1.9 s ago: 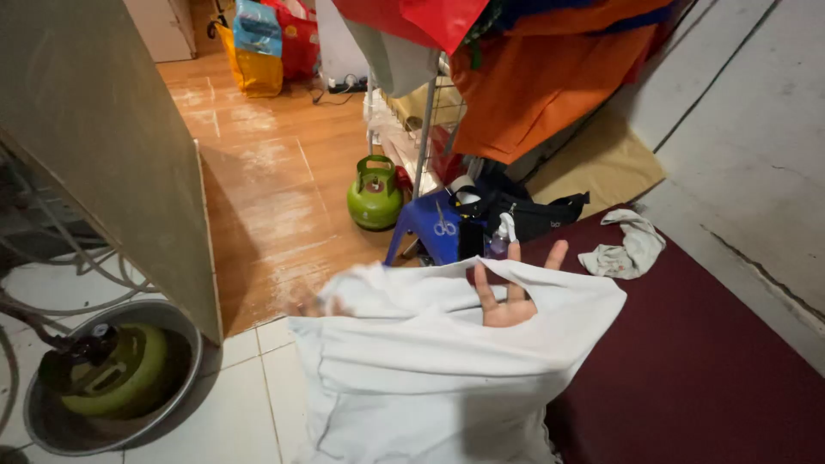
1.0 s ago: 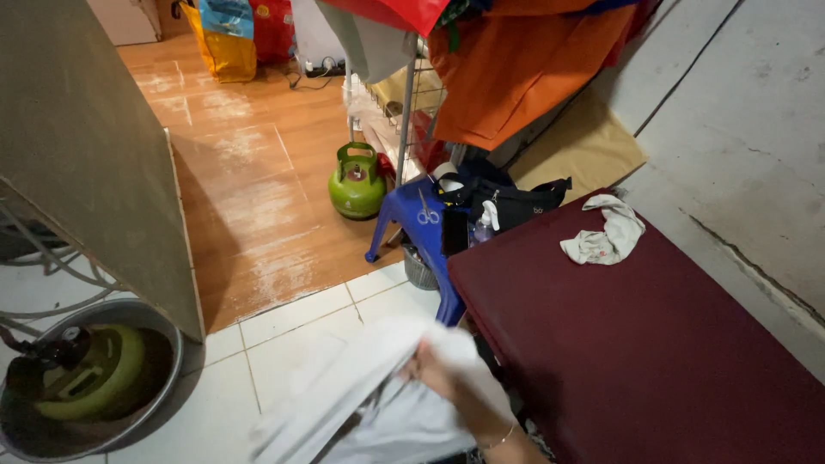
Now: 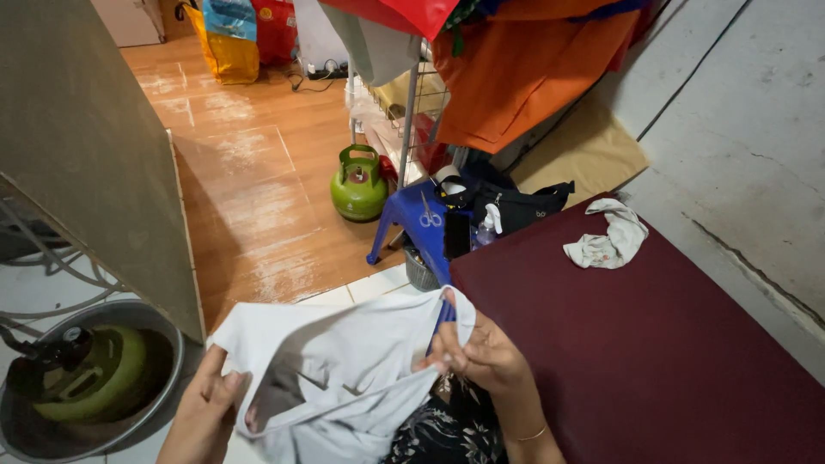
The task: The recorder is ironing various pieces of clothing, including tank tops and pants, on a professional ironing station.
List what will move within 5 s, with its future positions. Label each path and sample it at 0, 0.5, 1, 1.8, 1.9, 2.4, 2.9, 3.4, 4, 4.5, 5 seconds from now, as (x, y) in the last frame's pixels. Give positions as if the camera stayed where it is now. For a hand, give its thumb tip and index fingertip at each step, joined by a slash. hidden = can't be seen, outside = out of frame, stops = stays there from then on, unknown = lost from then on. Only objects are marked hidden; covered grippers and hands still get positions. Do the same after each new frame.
white tank top: (338, 374) (341, 367) (352, 391) (387, 366) (395, 349) (359, 345) (322, 337) (413, 382) (405, 364) (402, 368) (389, 345)
left hand: (245, 376)/(237, 338) (187, 352)/(261, 341) (214, 379)/(252, 337) (275, 370)/(290, 349) (268, 359)/(272, 321) (210, 311)/(235, 252) (174, 311)/(181, 209) (398, 429)/(380, 353) (404, 412)/(375, 354) (368, 364)/(378, 363) (427, 258)/(421, 244)
right hand: (460, 353)/(437, 293) (437, 359)/(421, 318) (454, 335)/(449, 300) (489, 308)/(465, 276) (491, 303)/(474, 272) (487, 254)/(483, 236) (398, 412)/(379, 380) (437, 338)/(401, 339) (457, 346)/(401, 331) (409, 362)/(398, 338) (413, 283)/(412, 238)

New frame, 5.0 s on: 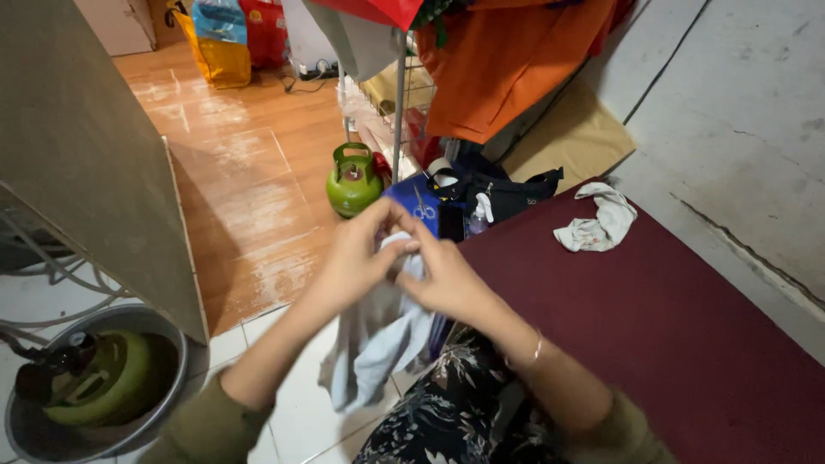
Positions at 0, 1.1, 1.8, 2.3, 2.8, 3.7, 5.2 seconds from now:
white tank top: (378, 329) (451, 253) (745, 217) outside outside outside (731, 380)
left hand: (411, 244)/(405, 230) (429, 189)/(397, 164) (546, 76)/(554, 65) unknown
right hand: (400, 269)/(398, 226) (506, 211)/(514, 208) outside outside unknown

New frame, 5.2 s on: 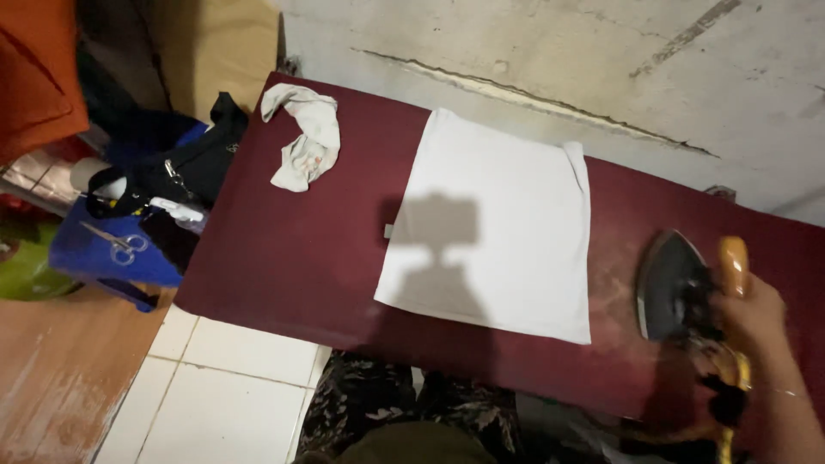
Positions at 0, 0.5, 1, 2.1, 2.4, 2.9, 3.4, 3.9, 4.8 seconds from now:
white tank top: (492, 226) (492, 226) (492, 226) (492, 226) (492, 226) (492, 226) (492, 226) (497, 250) (471, 269)
black iron with wooden handle: (686, 290) (411, 267) (476, 292) (575, 183) (427, 219) (486, 158) (696, 262) (700, 317) (700, 317)
right hand: (714, 294)/(718, 279) (442, 266)/(425, 234) (506, 296)/(503, 254) (597, 171)/(604, 155) (448, 218)/(437, 191) (503, 137)/(501, 124) (725, 255)/(739, 246) (578, 352)/(603, 336) (548, 227)/(570, 201)

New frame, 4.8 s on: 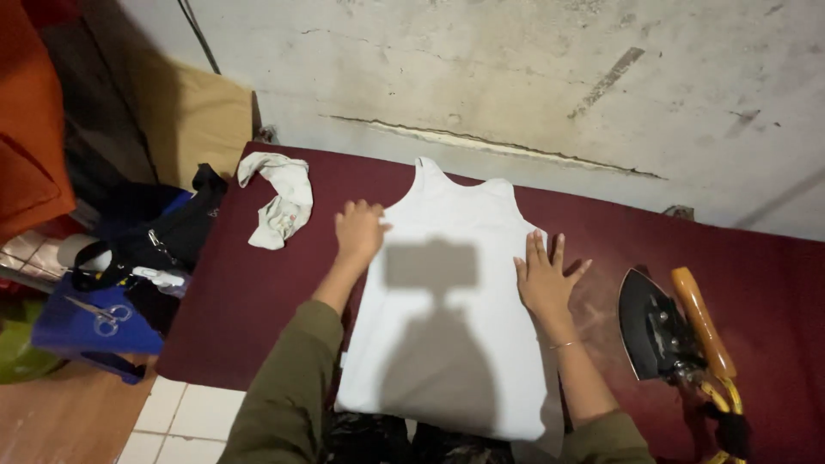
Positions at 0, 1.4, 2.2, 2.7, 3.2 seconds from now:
white tank top: (449, 307) (452, 303) (452, 303) (458, 297) (458, 352)
black iron with wooden handle: (668, 326) (400, 268) (611, 287) (662, 317) (662, 317)
left hand: (390, 224)/(382, 214) (344, 413)/(344, 416) unknown
right hand: (517, 259)/(534, 233) (407, 249)/(404, 225) (630, 265)/(645, 253) (555, 365)/(580, 352) outside

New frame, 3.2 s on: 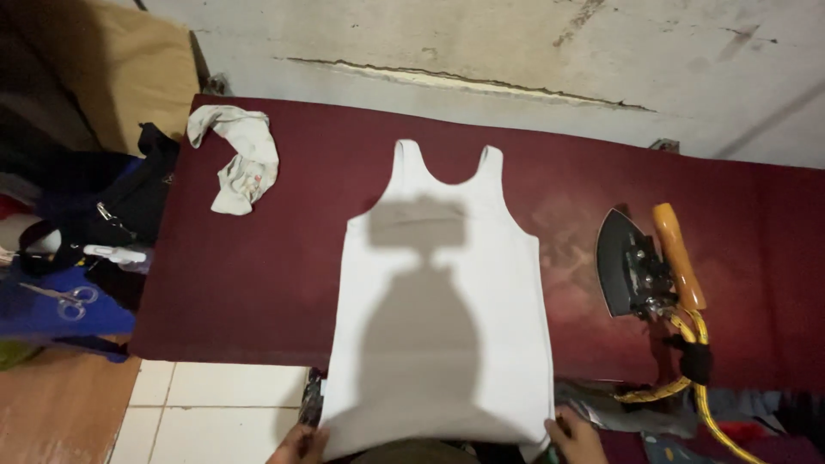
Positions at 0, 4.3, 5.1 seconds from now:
white tank top: (441, 309) outside outside
left hand: (323, 426)/(316, 434) outside outside
right hand: (550, 417)/(552, 411) outside outside

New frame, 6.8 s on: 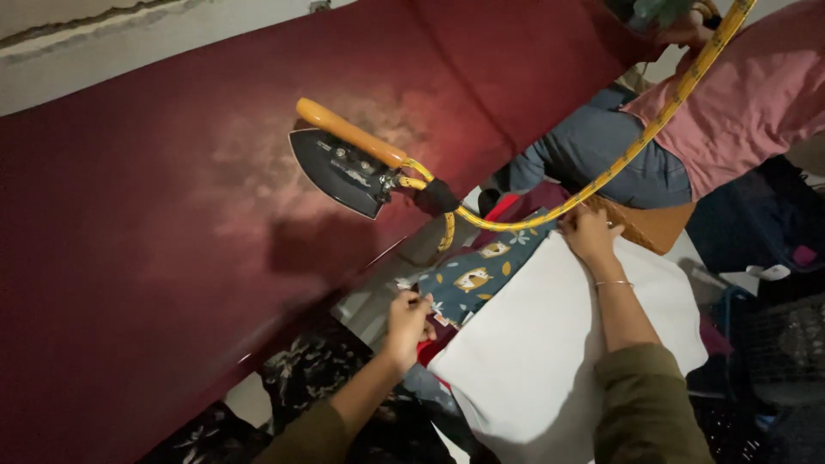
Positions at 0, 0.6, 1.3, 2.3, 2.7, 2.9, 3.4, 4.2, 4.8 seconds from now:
white tank top: (554, 354) (554, 354) hidden (508, 381) (526, 363) (534, 361) (534, 371) (515, 393) hidden
small white sock: outside outside outside (354, 303) (371, 301) (365, 310) (358, 316) (298, 291) (115, 368)
left hand: (429, 293)/(424, 296) (261, 451)/(277, 444) unknown
right hand: (563, 227)/(567, 220) (461, 360)/(447, 329) outside (421, 358)/(412, 338) outside outside outside (301, 372)/(304, 365) (11, 411)/(25, 403)

